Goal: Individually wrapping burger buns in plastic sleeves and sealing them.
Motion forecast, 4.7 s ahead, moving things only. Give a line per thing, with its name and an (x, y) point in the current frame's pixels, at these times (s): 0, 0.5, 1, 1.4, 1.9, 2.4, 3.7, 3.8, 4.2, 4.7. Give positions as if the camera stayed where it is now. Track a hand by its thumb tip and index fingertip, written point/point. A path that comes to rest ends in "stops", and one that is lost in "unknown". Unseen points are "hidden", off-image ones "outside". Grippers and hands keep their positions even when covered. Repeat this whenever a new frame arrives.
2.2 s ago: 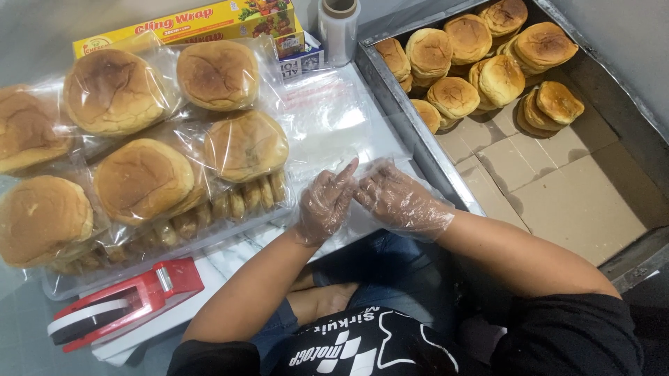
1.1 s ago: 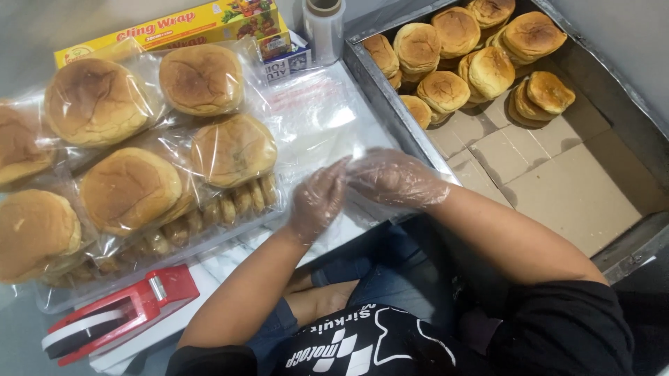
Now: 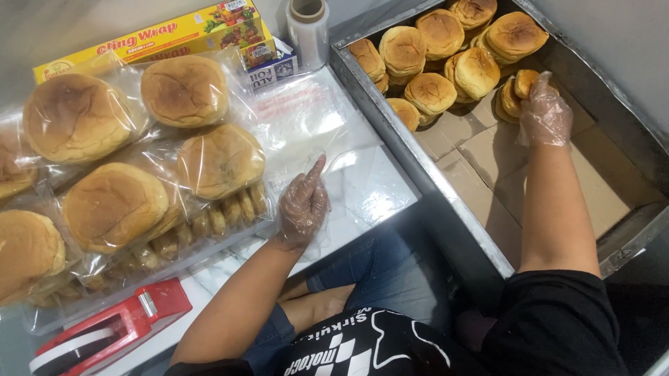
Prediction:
golden burger bun: (531, 85) (561, 73) (417, 111) (352, 162) (325, 172) (333, 168) (321, 167) (321, 164) (325, 166) (347, 176)
clear plastic sleeve: (327, 161) (324, 159) (326, 156) (330, 166) (330, 177) (335, 175) (332, 167) (331, 165) (334, 166) (352, 175)
left hand: (317, 185)/(320, 160) (314, 181)/(315, 155) (316, 181)/(317, 154) (318, 184)/(325, 156) (358, 210)/(365, 187) (335, 202)/(291, 155) (306, 159)/(312, 148) (304, 148)/(304, 153) (314, 146)/(298, 149) (311, 159)/(322, 149)
right hand: (527, 109)/(546, 71) (563, 83)/(579, 64) (436, 105)/(440, 81) (375, 192)/(354, 193) (339, 197)/(322, 190) (356, 183)/(345, 184) (386, 119)/(372, 108) (382, 118)/(376, 108) (352, 150)/(348, 134) (373, 139)/(374, 108)

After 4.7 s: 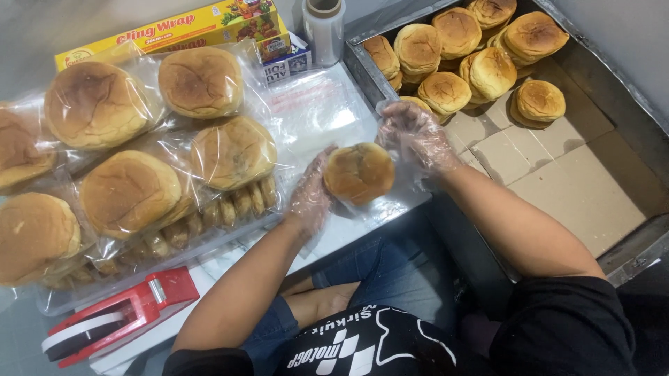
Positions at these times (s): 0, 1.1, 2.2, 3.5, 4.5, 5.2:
golden burger bun: (359, 172) (338, 153) (365, 161) (356, 168) (370, 167) (372, 169)
clear plastic sleeve: (364, 171) (346, 153) (365, 161) (359, 165) (365, 165) (368, 169)
left hand: (323, 154)/(334, 144) (302, 141)/(331, 133) (314, 155)/(339, 143) (320, 159)/(333, 151) (325, 162)/(330, 175) (335, 181)/(324, 164)
right hand: (386, 136)/(388, 105) (372, 131)/(374, 130) (389, 108)/(385, 123) (374, 127)/(375, 121) (382, 116)/(395, 132) (398, 146)/(391, 118)

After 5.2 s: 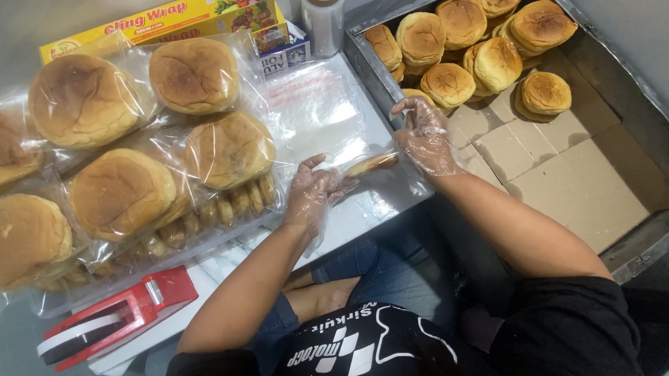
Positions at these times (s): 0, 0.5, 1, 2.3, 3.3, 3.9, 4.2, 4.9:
golden burger bun: (372, 165) (369, 170) (365, 175) (363, 195) (351, 172) (357, 181) (358, 174) (354, 162)
clear plastic sleeve: (368, 165) (349, 186) (357, 187) (364, 194) (357, 171) (359, 179) (360, 173) (356, 161)
left hand: (335, 178)/(323, 160) (332, 180)/(323, 156) (331, 178)/(324, 152) (342, 166)/(346, 173) (314, 150)/(321, 155) (325, 153)/(334, 160) (341, 157)/(332, 154) (352, 162)/(342, 163)
right hand: (399, 142)/(392, 112) (345, 194)/(340, 182) (357, 187)/(340, 171) (361, 200)/(361, 184) (386, 112)/(390, 109) (362, 173)/(361, 150) (366, 149)/(368, 125) (367, 152)/(365, 132)

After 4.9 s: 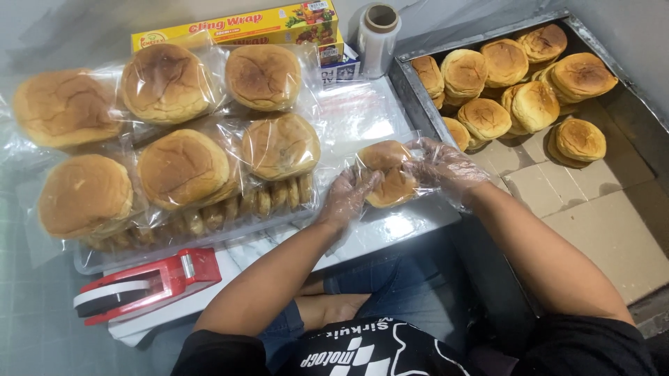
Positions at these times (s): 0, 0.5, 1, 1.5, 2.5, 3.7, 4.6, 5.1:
golden burger bun: (388, 173) (402, 153) (330, 148) (279, 140) (267, 142) (275, 143) stops
clear plastic sleeve: (390, 173) (402, 155) (330, 148) (280, 140) (267, 142) (277, 143) stops
left hand: (389, 172)/(377, 172) (390, 213)/(388, 202) (232, 201)/(200, 144) (219, 199)/(196, 154) (199, 199)/(191, 156) (384, 218)/(388, 200) (381, 199)/(359, 177) (376, 187)/(355, 162)
right hand: (403, 165)/(401, 148) (428, 148)/(422, 137) (350, 157)/(356, 124) (290, 139)/(316, 108) (250, 200)/(230, 137) (397, 131)/(394, 121) (388, 160)/(373, 150) (393, 159)/(377, 149)

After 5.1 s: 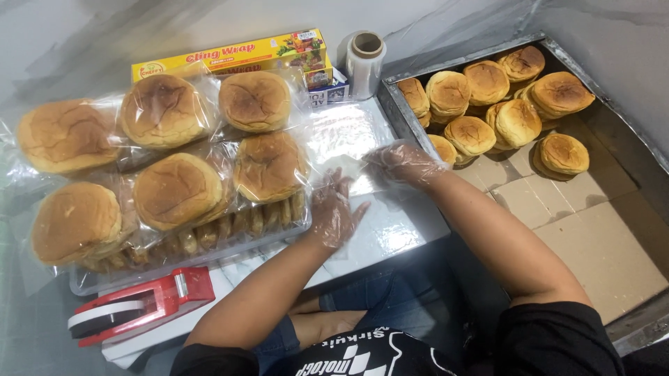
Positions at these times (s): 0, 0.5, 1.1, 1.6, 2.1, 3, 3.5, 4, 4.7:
clear plastic sleeve: (343, 157) (345, 153) (363, 189) (382, 171) (365, 167) (361, 162) (366, 160) (370, 167) (358, 174)
left hand: (368, 205)/(347, 181) (351, 185)/(342, 156) (364, 212)/(353, 156) (355, 183)/(367, 174) (350, 181)/(355, 170) (355, 185)/(352, 172) (368, 189)/(335, 151) (384, 210)/(375, 166) (352, 185)/(352, 157)
right hand: (383, 178)/(369, 169) (386, 165)/(376, 158) (388, 215)/(375, 202) (394, 148)/(397, 116) (386, 163)/(387, 147) (388, 157)/(393, 148) (400, 144)/(400, 128) (395, 152)/(401, 134) (360, 201)/(348, 178)

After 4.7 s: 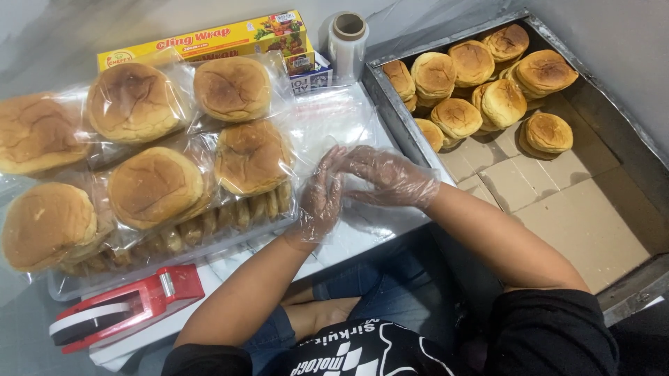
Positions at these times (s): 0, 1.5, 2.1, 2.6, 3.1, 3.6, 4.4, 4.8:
golden burger bun: (549, 133) (549, 133) (549, 133) (549, 133) (546, 131) (544, 130) (403, 225) (370, 159)
left hand: (338, 174)/(337, 145) (356, 187)/(356, 186) (341, 177)/(341, 159) (331, 174)/(339, 152) (333, 175)/(341, 152) (334, 175)/(339, 153) (335, 177)/(339, 153) (344, 179)/(345, 148)
right hand: (346, 190)/(333, 167) (347, 202)/(341, 177) (342, 205)/(349, 187) (498, 86)/(487, 82) (551, 119)/(587, 132) (552, 151)/(546, 132) (408, 201)/(376, 197) (383, 154)/(369, 138)

